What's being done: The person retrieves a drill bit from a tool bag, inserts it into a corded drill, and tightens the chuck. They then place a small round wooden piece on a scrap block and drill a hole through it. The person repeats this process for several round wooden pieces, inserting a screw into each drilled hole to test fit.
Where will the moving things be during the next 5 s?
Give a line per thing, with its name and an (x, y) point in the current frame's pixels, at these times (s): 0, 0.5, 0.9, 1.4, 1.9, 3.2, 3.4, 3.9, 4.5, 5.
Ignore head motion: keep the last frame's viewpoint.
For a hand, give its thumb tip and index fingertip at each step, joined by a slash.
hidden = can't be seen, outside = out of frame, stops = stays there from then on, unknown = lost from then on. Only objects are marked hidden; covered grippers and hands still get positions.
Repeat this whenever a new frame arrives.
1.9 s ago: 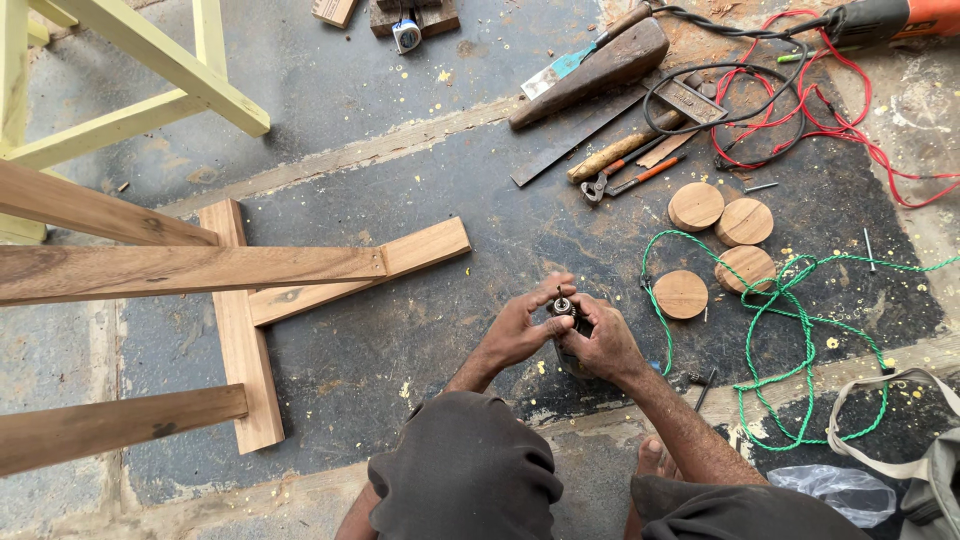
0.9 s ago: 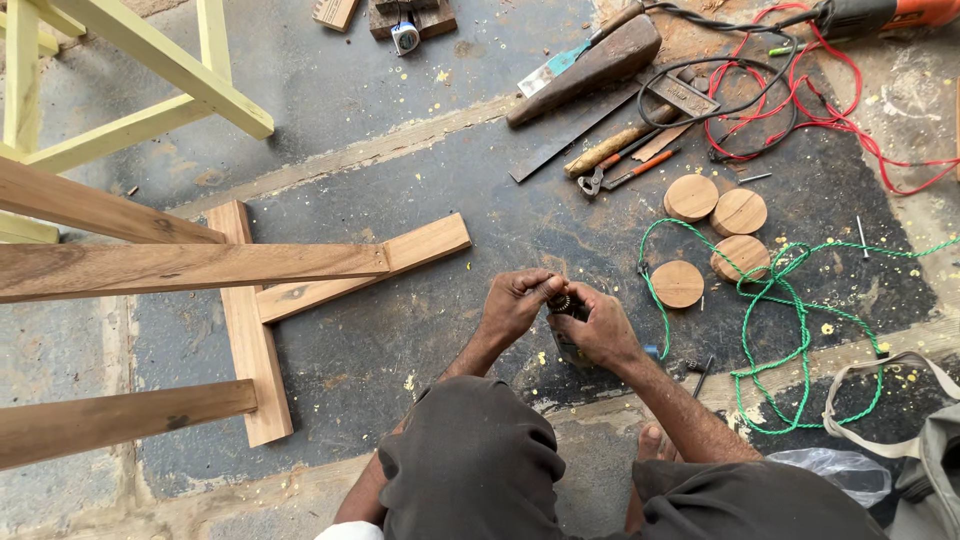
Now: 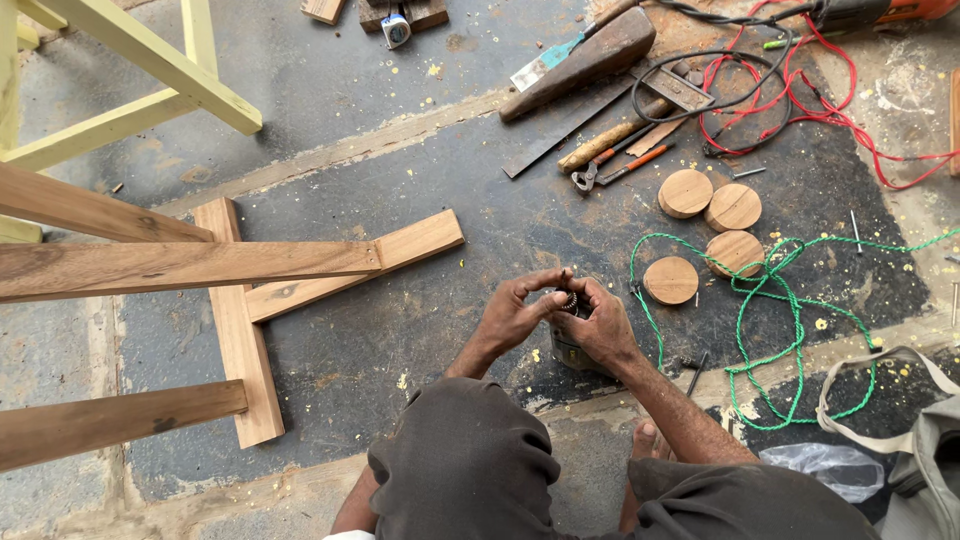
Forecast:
thin drill bit: (556, 285) (558, 283) (556, 285) (553, 287) (553, 285) (530, 268) (536, 264) (543, 270) (543, 291) (544, 309)
black chuck key: (696, 372) (696, 372) (696, 372) (696, 372) (696, 372) (684, 384) (682, 385) (676, 378) (567, 262) (578, 281)
left hand: (562, 299)/(568, 278) (553, 289)/(561, 285) (554, 289)/(562, 284) (552, 293)/(557, 289) (551, 292)/(556, 291) (509, 262)/(545, 287) (514, 256)/(552, 277) (523, 250)/(567, 283) (536, 267)/(573, 307) (529, 279)/(575, 317)
right hand: (550, 315)/(562, 295) (547, 322)/(561, 284) (550, 321)/(547, 289) (547, 315)/(554, 286) (537, 325)/(560, 294) (692, 390)/(688, 371) (700, 395)/(687, 378) (703, 386)/(705, 370) (600, 285)/(600, 265) (533, 263)/(518, 250)

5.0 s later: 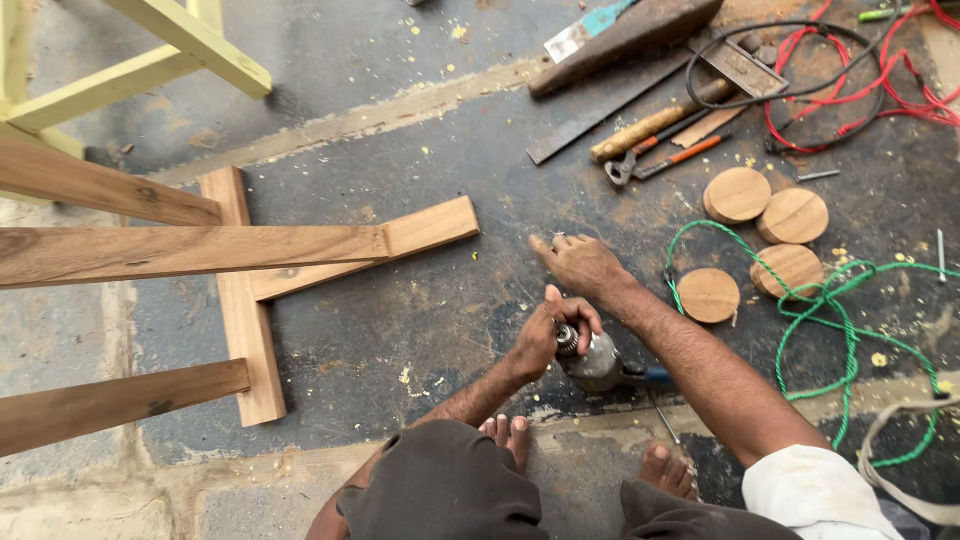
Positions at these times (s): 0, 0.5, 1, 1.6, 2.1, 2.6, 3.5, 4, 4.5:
blue corded drill: (595, 361) (599, 357) (597, 353) (562, 303) (580, 340) (559, 347) (576, 364) (584, 377) (692, 341)
thin drill bit: (559, 322) (562, 295) (567, 290) (564, 285) (562, 281) (536, 297) (518, 268) hidden hidden
black chuck key: (600, 300) (614, 342) (582, 329) (579, 314) (577, 304) hidden hidden hidden hidden
left hand: (546, 289)/(594, 333) (548, 267)/(600, 304) (550, 263)/(590, 307) (545, 247)/(579, 255) (542, 265)/(578, 288) (513, 291)/(559, 305) (538, 266)/(541, 293) (539, 252)/(546, 285) (544, 252)/(526, 242)
right hand: (554, 259)/(539, 243) (629, 319)/(632, 307) (591, 321)/(597, 309) (553, 273)/(555, 277) (583, 264)/(581, 268) (579, 281)/(582, 286) (784, 510)/(783, 537) (634, 468)/(661, 401) (665, 371)/(697, 303)

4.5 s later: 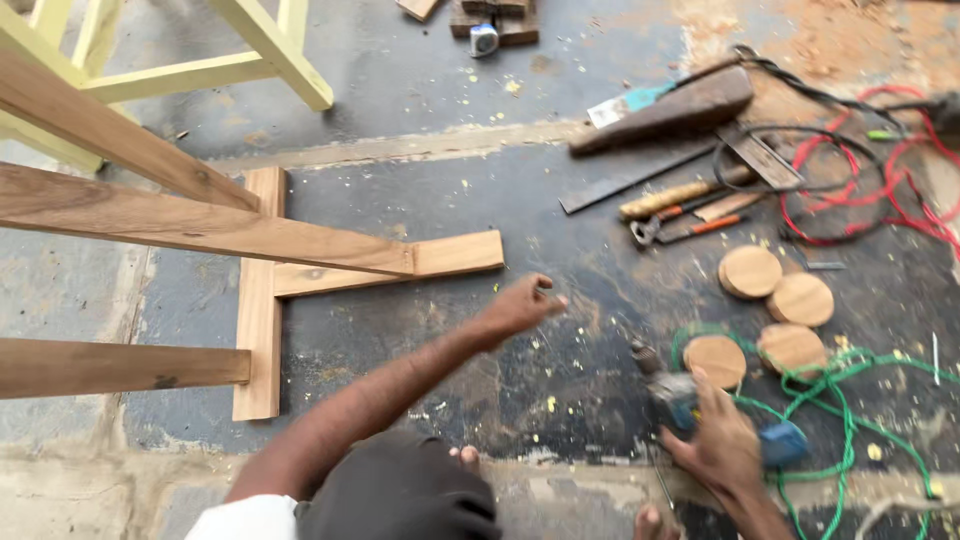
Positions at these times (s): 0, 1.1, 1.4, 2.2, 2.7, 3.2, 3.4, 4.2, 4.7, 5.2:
blue corded drill: (693, 408) hidden hidden hidden hidden hidden hidden (721, 423) stops
round wooden disc: (714, 360) (714, 360) (714, 360) (714, 360) (714, 360) (714, 360) (714, 360) (714, 360) (713, 359) (579, 383)
small cracked scrap block: (463, 23) (463, 23) (463, 23) (463, 23) (463, 23) outside outside (545, 378) (561, 370) (550, 354)
thick brown wood block: (519, 29) outside outside outside outside outside outside hidden hidden hidden
weathered grey wood planks: (498, 4) (498, 4) (498, 4) (498, 4) outside outside outside hidden hidden hidden
left hand: (562, 299)/(544, 288) (530, 225)/(468, 189) (534, 227)/(470, 188) (532, 225)/(469, 189) (535, 224)/(471, 187) (534, 226)/(470, 191) (533, 221)/(467, 185) (532, 207)/(515, 173) (535, 347)/(521, 298) (544, 406)/(542, 340)
right hand: (663, 435)/(701, 371) (515, 41)/(554, 9) (597, 81)/(624, 29) outside/(535, 15) outside outside outside (588, 424)/(585, 379) (686, 335)/(726, 314) (579, 411)/(605, 354)

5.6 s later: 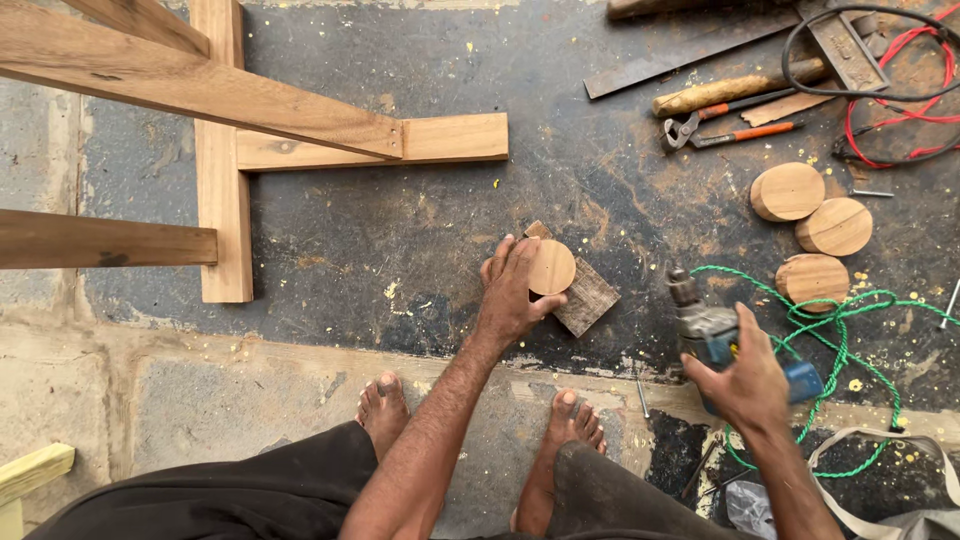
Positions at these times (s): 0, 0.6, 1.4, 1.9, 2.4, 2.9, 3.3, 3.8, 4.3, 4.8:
blue corded drill: (720, 342) (748, 326) (637, 287) (634, 285) (644, 299) (648, 308) (643, 301) (638, 303) (630, 300) (628, 299)
round wooden disc: (549, 267) (547, 263) (588, 273) (589, 273) (591, 274) (595, 280) stops
left hand: (568, 303)/(535, 238) (702, 357)/(700, 248) (615, 309)/(586, 239) (617, 308)/(589, 239) (620, 311)/(593, 241) (623, 318)/(597, 247) (624, 318)/(596, 250) stops
right hand: (685, 363)/(749, 301) (776, 407)/(800, 282) (661, 344)/(700, 254) (658, 343)/(696, 262) (664, 357)/(707, 255) (662, 370)/(707, 278) (654, 362)/(711, 274) (653, 363)/(699, 276) (652, 362)/(689, 268) (652, 358)/(691, 267)

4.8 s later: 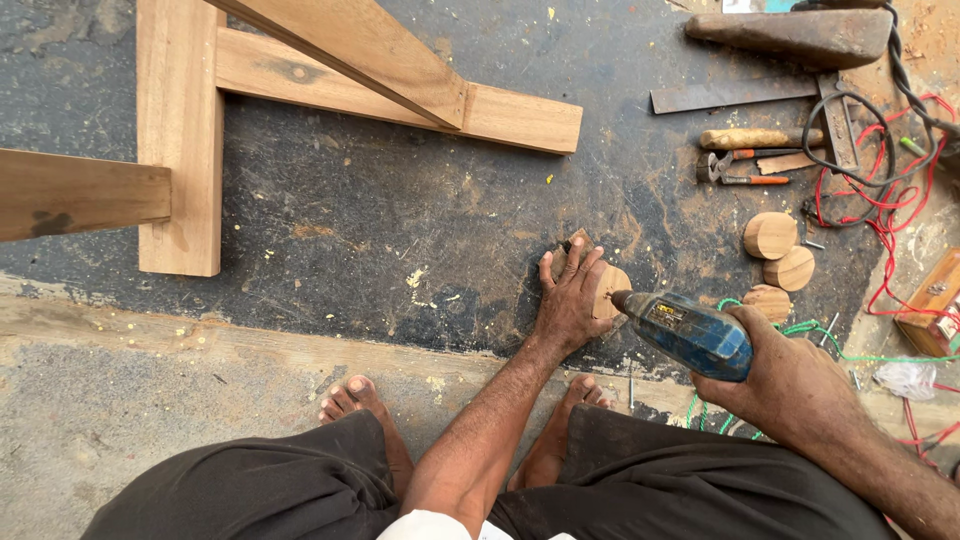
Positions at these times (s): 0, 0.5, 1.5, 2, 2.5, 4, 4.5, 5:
blue corded drill: (686, 332) (687, 332) (686, 331) (707, 348) (841, 403) (762, 302) (785, 305) (785, 305)
thin drill bit: (607, 295) hidden hidden hidden (794, 287) (713, 229) (719, 222) (719, 222)
round wooden disc: (607, 293) (608, 292) (610, 291) (607, 288) (614, 286) (684, 277) (680, 282) (718, 277)
long silver screw: (630, 387) (630, 387) (630, 387) (630, 387) (630, 387) (630, 387) (622, 390) (780, 366)
left hand: (610, 323)/(603, 263) (611, 321)/(603, 262) (614, 322)/(603, 262) (607, 318)/(599, 253) (616, 318)/(609, 251) (699, 290)/(672, 228) (676, 257)/(672, 236) (724, 279)/(692, 232)
right hand: (703, 385)/(732, 310) (699, 382)/(731, 309) (696, 377)/(728, 307) (697, 373)/(736, 319) (813, 413)/(784, 387) (708, 278)/(681, 283) (615, 386)/(624, 382) (733, 377)/(739, 363)

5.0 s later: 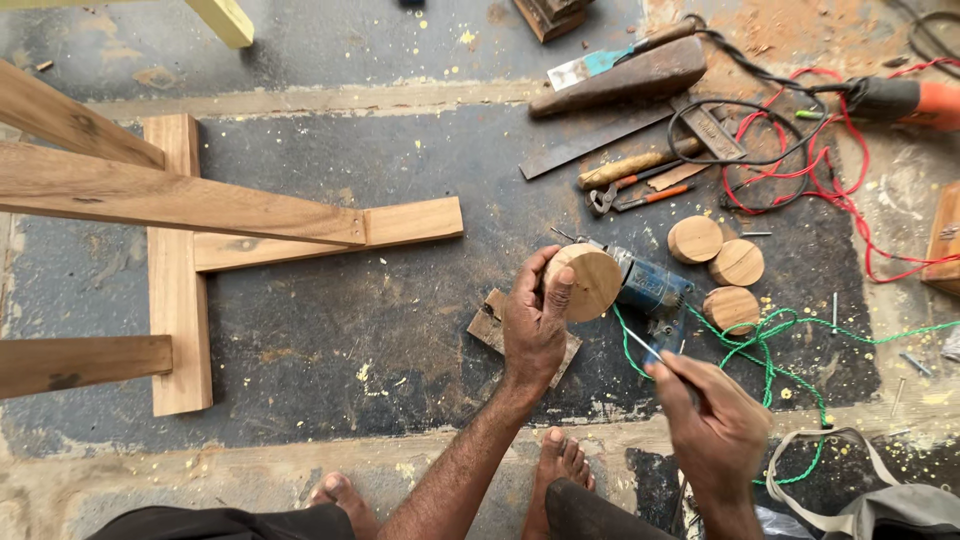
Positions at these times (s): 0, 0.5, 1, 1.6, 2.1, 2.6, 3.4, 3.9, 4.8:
round wooden disc: (582, 282) (582, 281) (580, 289) (569, 270) (571, 281) (574, 289) (561, 285) (569, 292) (577, 319)
long silver screw: (643, 345) (606, 308) (597, 307) (586, 301) (600, 306) (607, 310) (581, 310) (594, 319) (600, 337)
left hand: (567, 281)/(557, 252) (578, 288)/(561, 254) (569, 294)/(560, 266) (544, 276)/(573, 252) (554, 295)/(566, 263) (579, 310)/(562, 283) (536, 281)/(564, 259) (546, 290)/(576, 261) (568, 303)/(580, 282)
right hand: (663, 378)/(667, 362) (624, 326)/(632, 311) (613, 308)/(615, 304) (606, 309)/(589, 331) (627, 295)/(608, 327) (634, 301)/(612, 330) (609, 329)/(615, 324) (597, 333)/(614, 339) (616, 342)/(604, 367)

